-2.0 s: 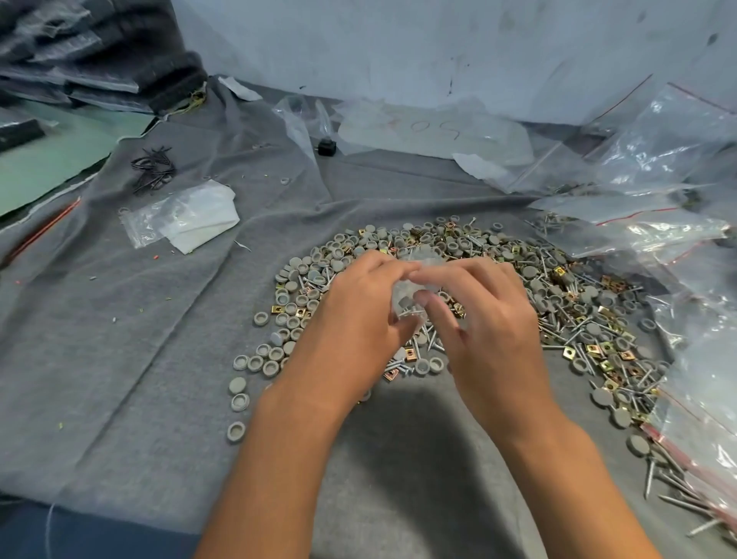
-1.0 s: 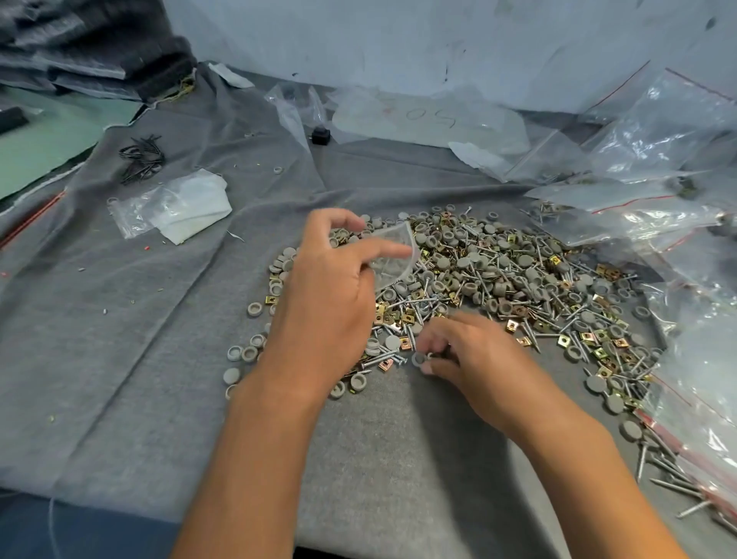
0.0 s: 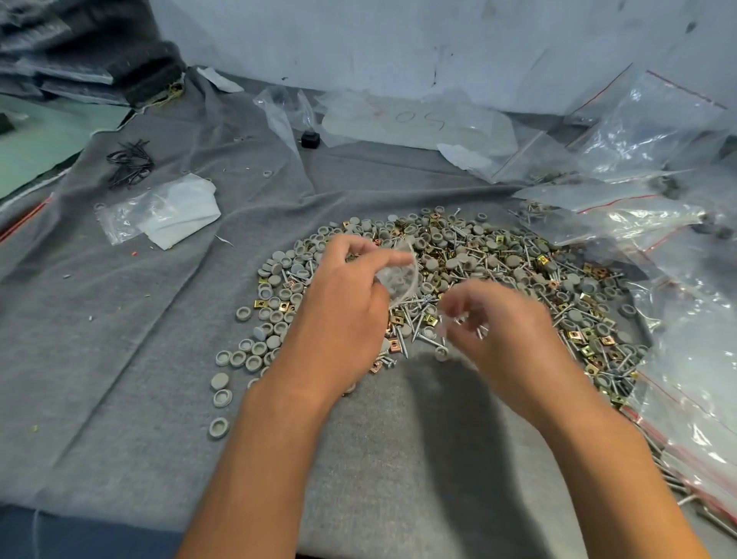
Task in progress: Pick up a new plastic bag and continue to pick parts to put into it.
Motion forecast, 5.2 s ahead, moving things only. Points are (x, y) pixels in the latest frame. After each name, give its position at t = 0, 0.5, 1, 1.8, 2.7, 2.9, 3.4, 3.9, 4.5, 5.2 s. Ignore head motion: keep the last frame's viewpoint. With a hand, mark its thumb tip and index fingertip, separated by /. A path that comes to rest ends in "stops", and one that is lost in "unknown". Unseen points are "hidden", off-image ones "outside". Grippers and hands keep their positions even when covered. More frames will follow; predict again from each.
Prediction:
small clear zip bag: (396, 274) (377, 255) (383, 278) (391, 284) (394, 280) (391, 279) (397, 286) (403, 290) stops
left hand: (374, 269)/(411, 249) (348, 254)/(389, 226) (352, 272)/(396, 250) (369, 274)/(406, 251) (371, 276)/(408, 249) (367, 276)/(405, 248) (370, 278)/(409, 251) (382, 282)/(414, 251) (385, 283)/(419, 256) (392, 283)/(425, 255)
right hand: (434, 323)/(438, 309) (388, 343)/(369, 327) (398, 341)/(387, 330) (431, 286)/(422, 270) (394, 340)/(411, 326) (417, 334)/(409, 323) (432, 284)/(420, 278) (424, 277)/(412, 262) (501, 306)/(487, 293) (569, 346)/(564, 327)

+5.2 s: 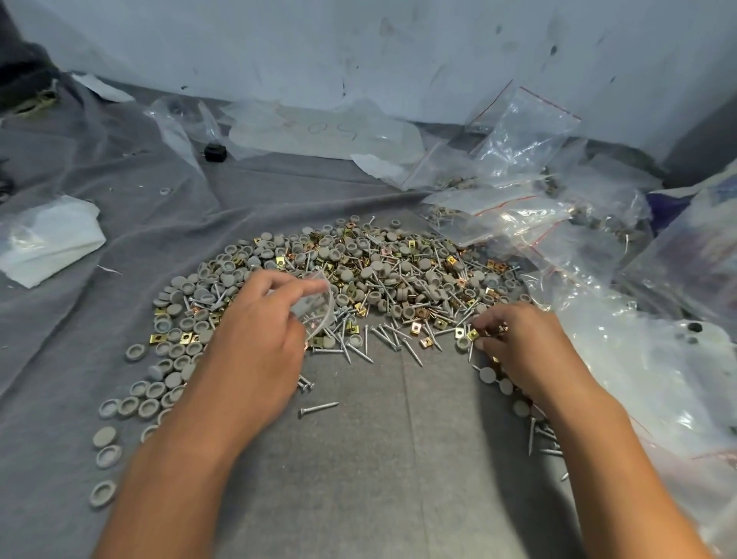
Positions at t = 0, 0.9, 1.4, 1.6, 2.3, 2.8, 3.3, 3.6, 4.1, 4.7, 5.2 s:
small clear zip bag: (314, 308) (333, 315) (334, 321) (330, 320) (334, 313) stops
left hand: (296, 303)/(329, 270) (310, 309)/(347, 280) (321, 315)/(354, 279) (319, 314)/(354, 276) (316, 312)/(352, 275) (318, 312)/(351, 274) (315, 313)/(348, 274) stops
right hand: (479, 341)/(473, 323) (417, 311)/(413, 306) (347, 322)/(349, 305) (346, 314)/(344, 295) (460, 341)/(460, 341) (454, 333)/(451, 331) (441, 328)/(447, 332) (440, 349)/(444, 350) (471, 341)/(460, 327) (351, 310)/(353, 284) (345, 310)/(344, 289)

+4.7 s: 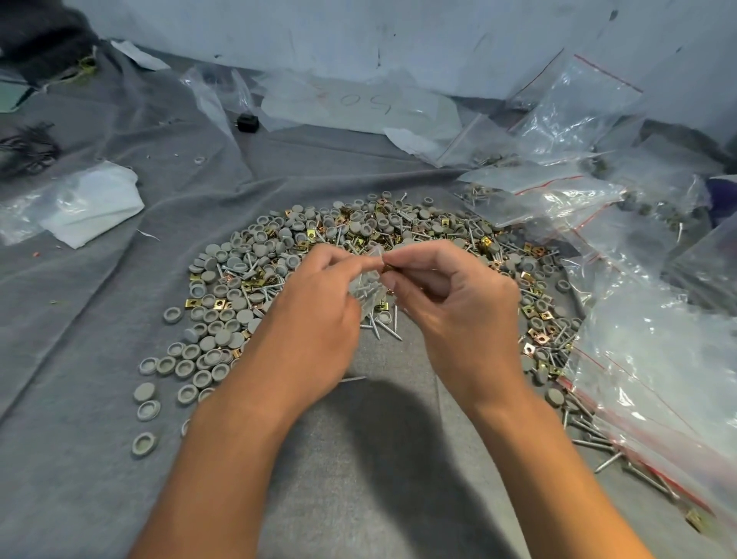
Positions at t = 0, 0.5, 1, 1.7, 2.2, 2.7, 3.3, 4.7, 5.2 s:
small clear zip bag: (368, 286) (365, 286) (353, 273) (359, 282) (317, 237) (250, 223) (386, 286) (384, 285) (351, 240)
silver screw: hidden hidden hidden hidden hidden (419, 315) (436, 253) hidden hidden
left hand: (351, 283)/(384, 246) (349, 281)/(380, 242) (331, 272)/(366, 236) (337, 275)/(372, 237) (287, 247)/(314, 195) (228, 224)/(244, 219) (370, 288)/(396, 250) (383, 301)/(406, 246) (350, 266)/(361, 208)
right hand: (387, 281)/(390, 255) (381, 282)/(381, 260) (392, 302)/(385, 294) (379, 267)/(374, 253) (419, 291)/(421, 279) (435, 316)/(437, 311) (431, 254)/(424, 256) (449, 255)/(456, 257) (433, 311)/(430, 305)

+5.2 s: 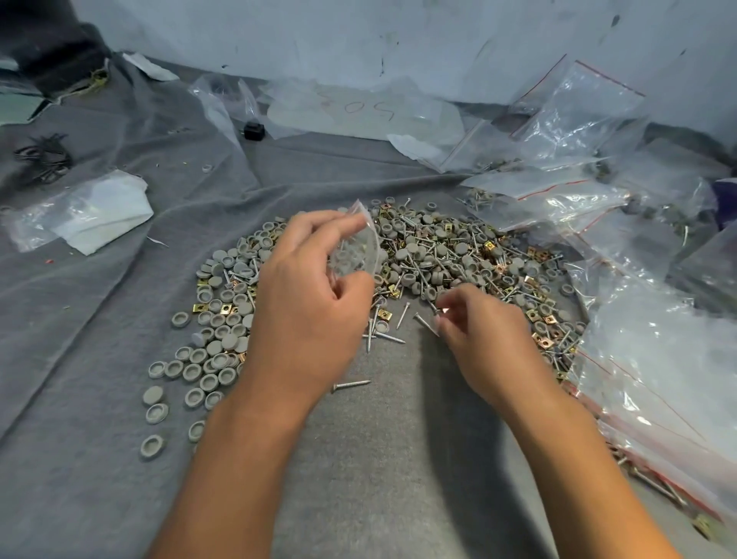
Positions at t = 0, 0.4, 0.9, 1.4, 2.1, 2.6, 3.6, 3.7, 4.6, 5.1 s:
small clear zip bag: (355, 246) (343, 245) (341, 245) (340, 245) (383, 276) (388, 278) (425, 297) (425, 297) (405, 311) (410, 318)
left hand: (354, 272)/(365, 214) (343, 268)/(349, 212) (342, 265)/(350, 210) (337, 267)/(347, 212) (385, 303)/(407, 245) (380, 298)/(415, 243) (389, 272)/(365, 232) (387, 262)/(366, 241) (396, 267)/(381, 239) (410, 282)/(388, 239)
right hand: (436, 316)/(433, 309) (419, 312)/(418, 297) (400, 352)/(401, 331) (402, 330)/(401, 323) (405, 245)/(404, 225) (432, 263)/(413, 237) (476, 248)/(465, 259) (482, 248)/(470, 261) (434, 272)/(432, 271) (417, 285)/(417, 281)

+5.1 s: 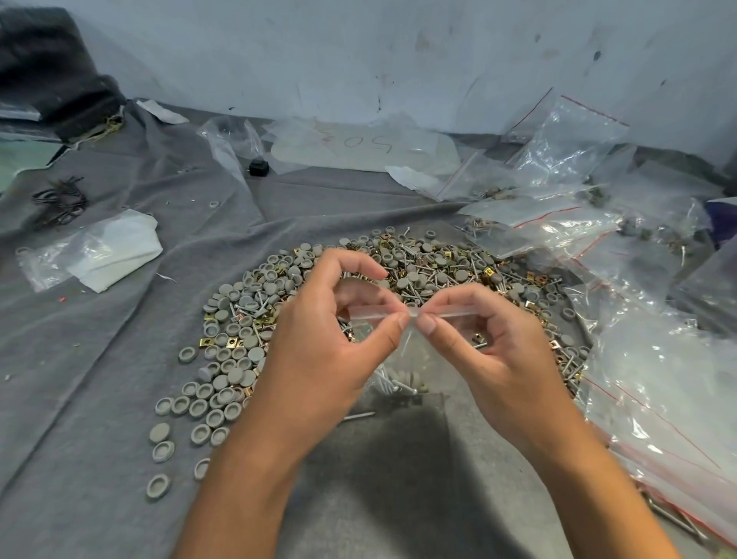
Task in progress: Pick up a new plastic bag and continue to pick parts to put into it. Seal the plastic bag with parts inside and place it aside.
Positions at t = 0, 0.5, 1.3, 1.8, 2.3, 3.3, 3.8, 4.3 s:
small clear zip bag: (411, 352) (419, 351) (481, 171) hidden hidden hidden hidden hidden
small clear zip bag: hidden hidden hidden hidden (673, 395) (318, 270) (356, 272) (392, 304)
left hand: (410, 315)/(387, 275) (416, 321)/(377, 283) (373, 273)/(347, 239) (355, 276)/(342, 238) (382, 282)/(366, 244) (319, 270)/(309, 270) (365, 283)/(369, 262) (378, 301)/(413, 282)
right hand: (417, 318)/(416, 315) (432, 308)/(441, 279) (510, 98)/(517, 83) (606, 199)/(614, 203) (711, 378)/(697, 380) (488, 302)/(463, 269) (439, 329)/(440, 295) (467, 302)/(463, 286)

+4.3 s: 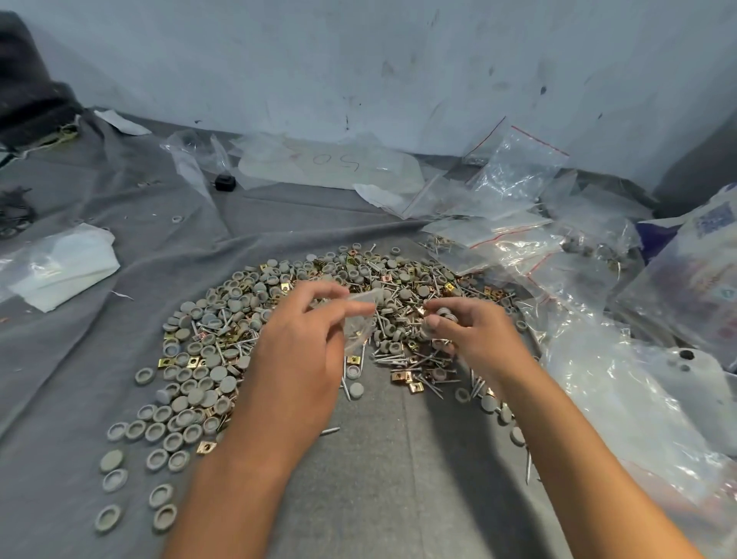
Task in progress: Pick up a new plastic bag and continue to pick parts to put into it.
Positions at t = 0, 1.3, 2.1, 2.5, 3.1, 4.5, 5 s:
small clear zip bag: (358, 319) (369, 346) (374, 335) (373, 340) (375, 334) (343, 322) (362, 318)
handful of grey plastic caps: (439, 320) (398, 332) (438, 305) (388, 335) (400, 333) hidden hidden
silver screw: hidden hidden hidden hidden hidden (388, 357) (375, 317)
left hand: (340, 319)/(374, 300) (401, 361)/(393, 311) (396, 352)/(389, 300) (394, 355)/(390, 313) (399, 352)/(388, 298) (353, 326)/(366, 296) (347, 322)/(378, 291)
right hand: (427, 316)/(424, 302) (386, 337)/(389, 296) (420, 307)/(409, 284) (378, 339)/(362, 302) (379, 340)/(409, 325) (402, 346)/(397, 349) (385, 325)/(383, 305)

